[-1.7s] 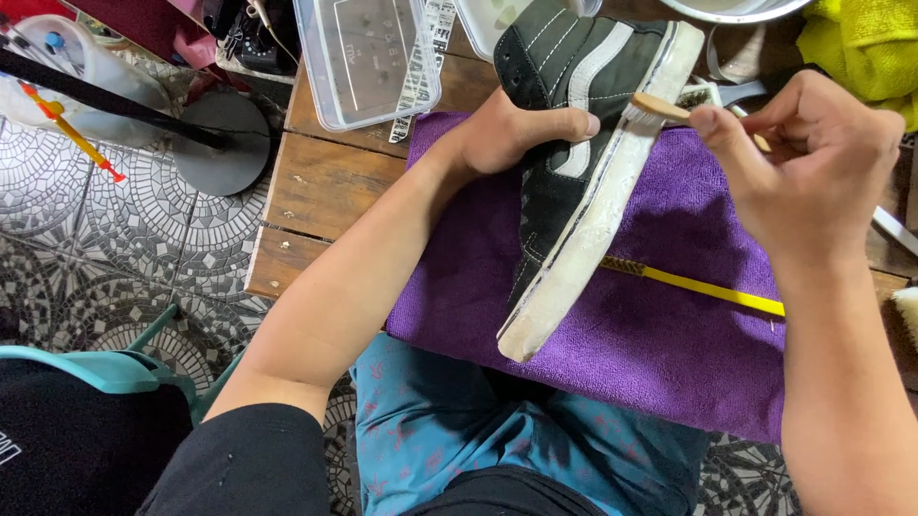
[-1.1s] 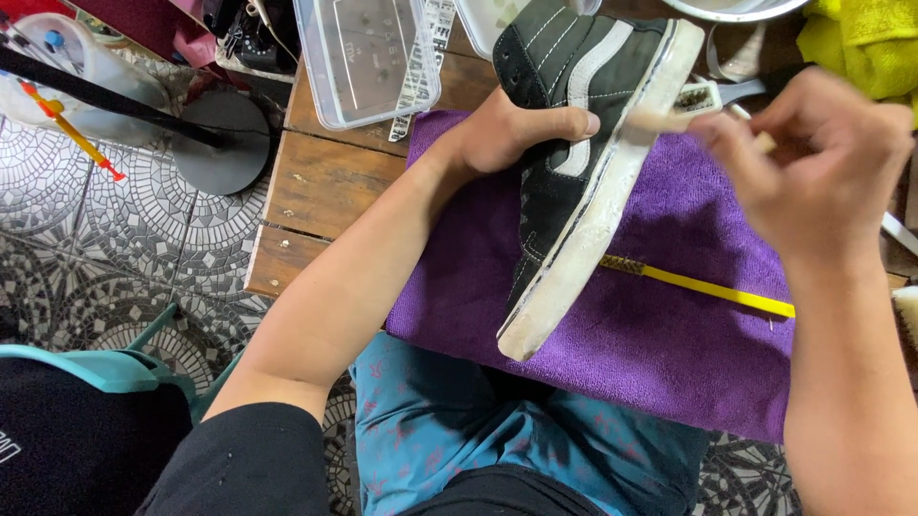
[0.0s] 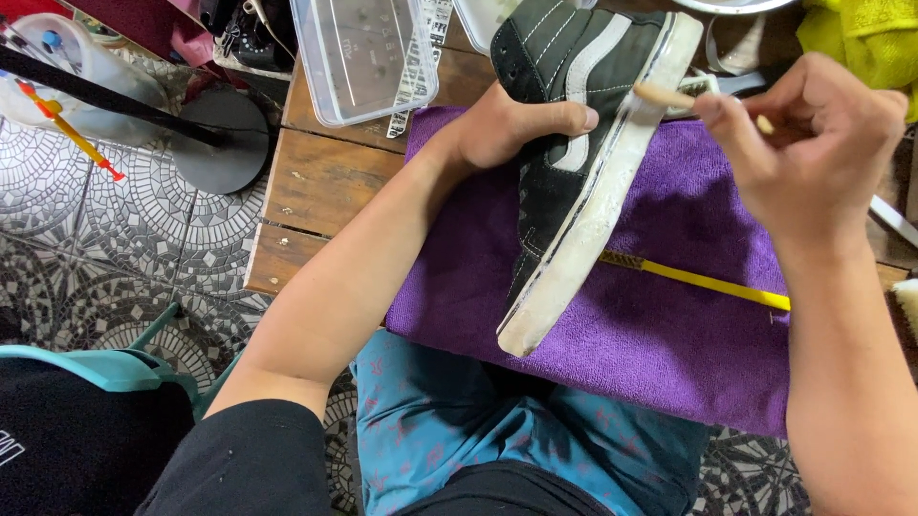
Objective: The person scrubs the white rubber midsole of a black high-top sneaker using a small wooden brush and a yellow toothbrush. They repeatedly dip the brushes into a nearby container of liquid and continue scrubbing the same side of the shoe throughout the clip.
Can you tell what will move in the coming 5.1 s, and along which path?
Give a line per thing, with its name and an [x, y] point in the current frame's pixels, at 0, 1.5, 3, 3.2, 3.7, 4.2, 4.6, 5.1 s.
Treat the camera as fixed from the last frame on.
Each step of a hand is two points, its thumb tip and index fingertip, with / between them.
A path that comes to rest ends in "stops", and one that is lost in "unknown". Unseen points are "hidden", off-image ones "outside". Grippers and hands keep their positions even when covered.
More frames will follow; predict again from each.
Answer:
wooden toothbrush: [699, 106] [660, 213] [663, 221] [573, 324] [648, 253] [610, 284] [644, 253] [670, 179]
left hand: [591, 120]/[590, 110] [589, 122]/[599, 102] [591, 124]/[583, 115] [588, 123]/[582, 116] [592, 122]/[583, 114] [592, 127]/[605, 94] [591, 123]/[608, 88] [593, 122]/[603, 101]
right hand: [700, 82]/[749, 123] [647, 213]/[705, 203] [657, 219]/[710, 205] [549, 344]/[609, 310] [643, 257]/[702, 234] [593, 292]/[643, 276] [634, 259]/[684, 230] [669, 157]/[712, 168]

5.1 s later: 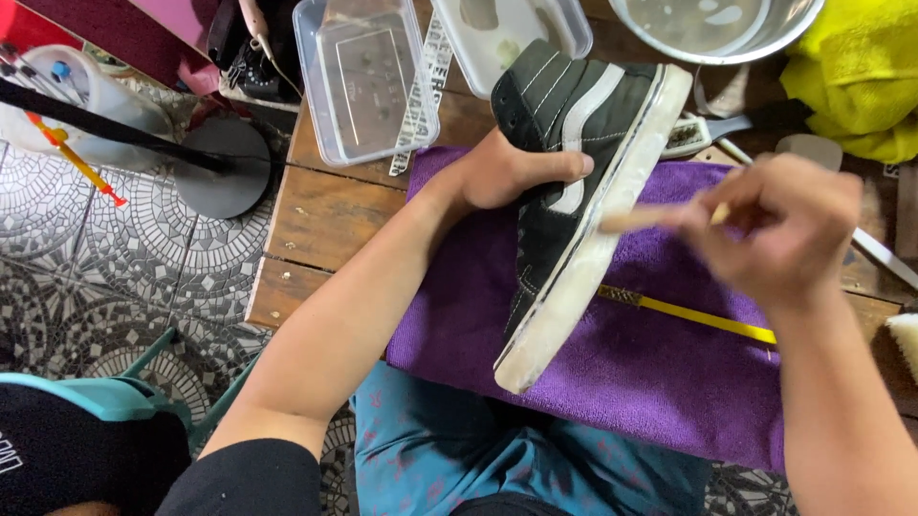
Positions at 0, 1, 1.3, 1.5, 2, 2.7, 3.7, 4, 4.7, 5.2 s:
wooden toothbrush: [666, 218] [662, 226] [662, 225] [700, 171] [692, 157] [676, 184] [688, 162] [702, 132] [673, 183] [674, 175]
right hand: [664, 197]/[706, 207] [683, 192]/[708, 230] [694, 196]/[719, 228] [681, 172]/[735, 173] [693, 150]/[745, 168] [693, 164]/[723, 194] [683, 153]/[729, 171] [700, 122]/[756, 151] [662, 172]/[717, 185] [667, 161]/[718, 185]

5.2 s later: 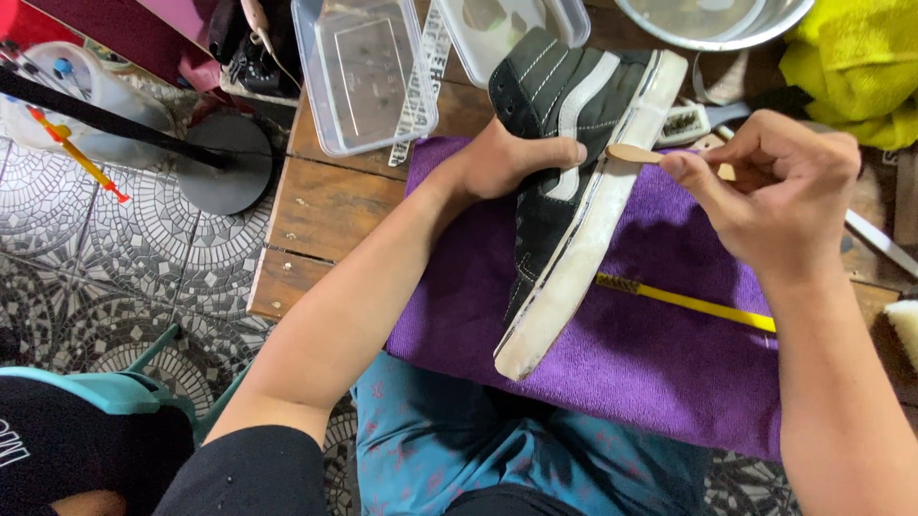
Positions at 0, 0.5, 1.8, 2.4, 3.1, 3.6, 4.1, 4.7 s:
wooden toothbrush: [671, 162] [671, 163] [695, 158] [729, 133] [720, 132] [718, 135] [713, 143] [700, 159]
right hand: [665, 148]/[715, 171] [661, 150]/[715, 173] [697, 146]/[735, 193] [743, 133]/[724, 155] [726, 129]/[726, 178] [722, 130]/[723, 177] [718, 140]/[735, 199] [699, 160]/[714, 205]

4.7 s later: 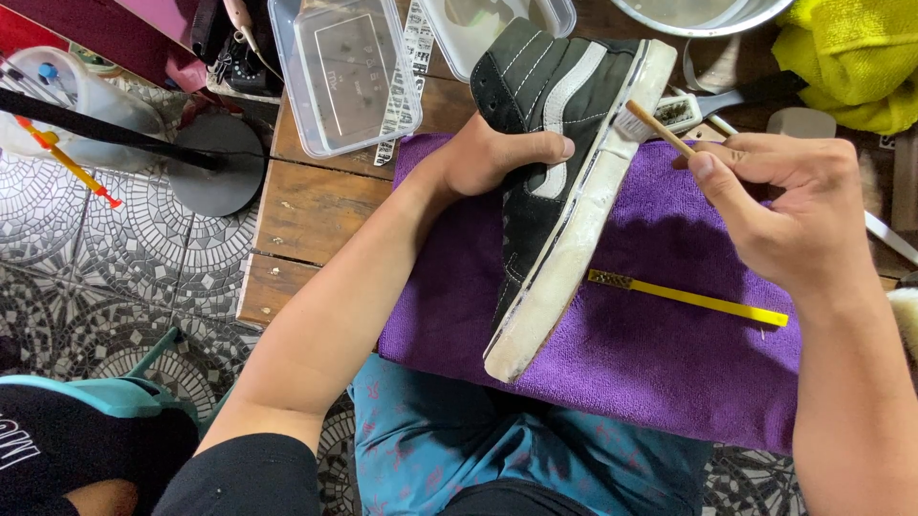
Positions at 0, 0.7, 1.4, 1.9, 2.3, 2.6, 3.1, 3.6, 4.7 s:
wooden toothbrush: [690, 152] [660, 205] [661, 199] [651, 202] [657, 207] [663, 224] [648, 228] [647, 226] [647, 203]
right hand: [689, 153]/[705, 199] [662, 209]/[665, 226] [663, 196]/[660, 206] [652, 201]/[652, 207] [660, 208]/[660, 215] [663, 228]/[661, 224] [646, 232]/[643, 228] [653, 217]/[652, 221] [653, 199]/[657, 200]

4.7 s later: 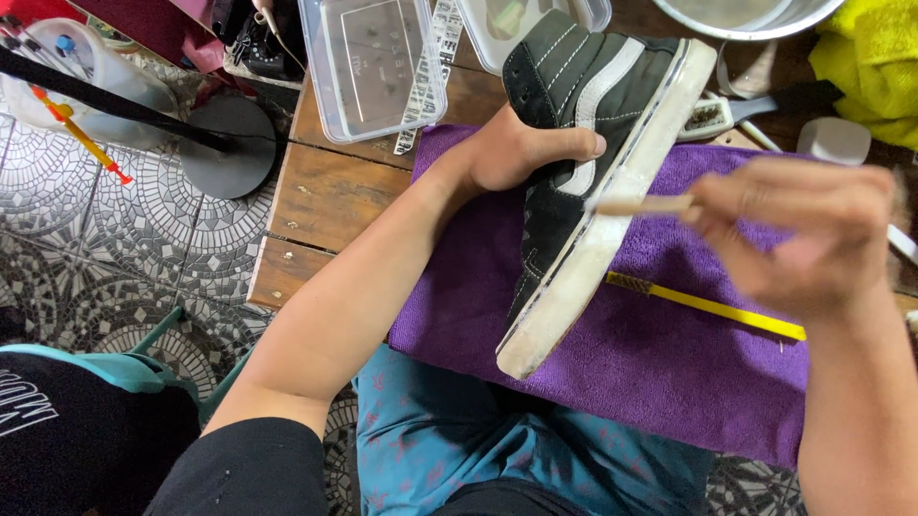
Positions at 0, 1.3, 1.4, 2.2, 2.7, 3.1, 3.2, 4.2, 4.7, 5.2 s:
wooden toothbrush: [677, 205] [757, 104] [717, 161] [744, 122] [743, 113] [744, 107] [736, 118] [716, 145] [730, 143] [709, 210]
left hand: [602, 145]/[607, 128] [602, 145]/[601, 134] [602, 144]/[613, 123] [602, 145]/[598, 136] [603, 145]/[605, 133] [602, 146]/[593, 137] [603, 146]/[593, 140] [601, 144]/[593, 134] [599, 145]/[593, 135] [598, 146]/[574, 149]
right hand: [683, 201]/[687, 203] [758, 105]/[766, 119] [717, 155]/[722, 163] [738, 115]/[746, 131] [742, 108]/[746, 143] [751, 107]/[772, 177] [742, 116]/[737, 152] [720, 140]/[754, 202] [739, 145]/[816, 218] [701, 222]/[713, 232]

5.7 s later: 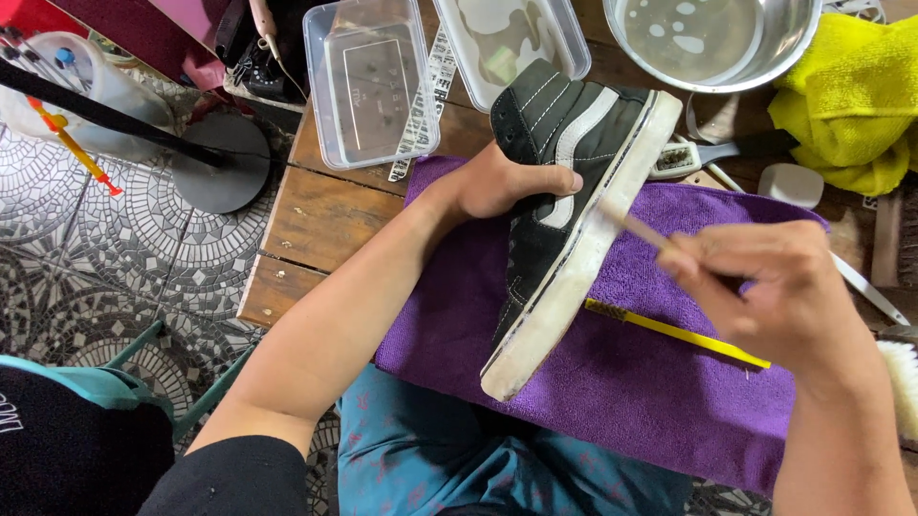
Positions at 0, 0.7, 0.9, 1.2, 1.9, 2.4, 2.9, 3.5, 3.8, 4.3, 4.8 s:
wooden toothbrush: [667, 245] [657, 283] [668, 249] [667, 259] [697, 281] stops
yellow brush with dark bristles: [677, 333] [677, 333] [677, 333] [677, 333] [677, 333] [680, 335] [726, 281] [723, 229] [682, 259] [662, 278] [661, 235]
left hand: [578, 184]/[569, 177] [579, 186]/[567, 185] [579, 185]/[575, 180] [578, 181]/[584, 170] [585, 178]/[599, 148] [584, 167]/[595, 157] [587, 173]/[606, 151] [593, 197]/[608, 160] [590, 194]/[604, 150] [590, 191]/[599, 161] [592, 194]/[606, 153]
right hand: [662, 256]/[690, 293] [654, 301]/[655, 295] [663, 261]/[700, 298] [660, 273]/[680, 298] [691, 313]/[711, 313] [672, 346]/[687, 336] [717, 302]/[721, 283] [734, 198]/[721, 253] [671, 199]/[721, 266] [656, 232]/[703, 275] [671, 175]/[713, 241]

